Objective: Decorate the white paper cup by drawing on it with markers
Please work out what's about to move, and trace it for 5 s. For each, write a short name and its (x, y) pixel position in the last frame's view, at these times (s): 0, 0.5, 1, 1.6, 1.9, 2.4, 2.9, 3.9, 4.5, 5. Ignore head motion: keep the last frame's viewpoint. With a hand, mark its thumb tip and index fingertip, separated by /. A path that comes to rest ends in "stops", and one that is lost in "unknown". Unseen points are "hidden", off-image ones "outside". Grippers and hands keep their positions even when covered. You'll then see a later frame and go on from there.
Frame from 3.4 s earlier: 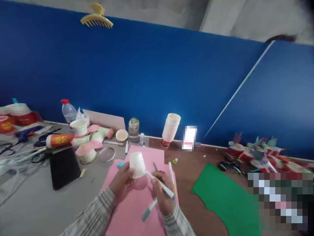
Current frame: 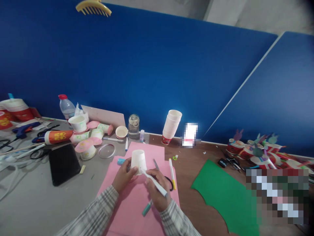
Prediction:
white paper cup: hidden (137, 160) (139, 162) (139, 163) (140, 166) (141, 168) stops
white marker with blue tip: hidden (156, 182) (155, 182) (162, 174) (165, 173) stops

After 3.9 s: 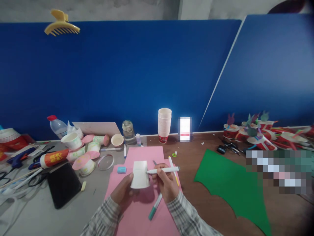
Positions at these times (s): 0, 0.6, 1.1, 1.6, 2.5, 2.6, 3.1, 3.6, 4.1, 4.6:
right hand: (158, 169)/(156, 169) (158, 169)/(157, 172) (157, 170)/(156, 172) (155, 172)/(155, 176) (158, 169)/(156, 169) (157, 169)/(155, 171) (158, 167)/(156, 169) (157, 168)/(155, 169) (157, 169)/(155, 169) (154, 172)/(153, 173)

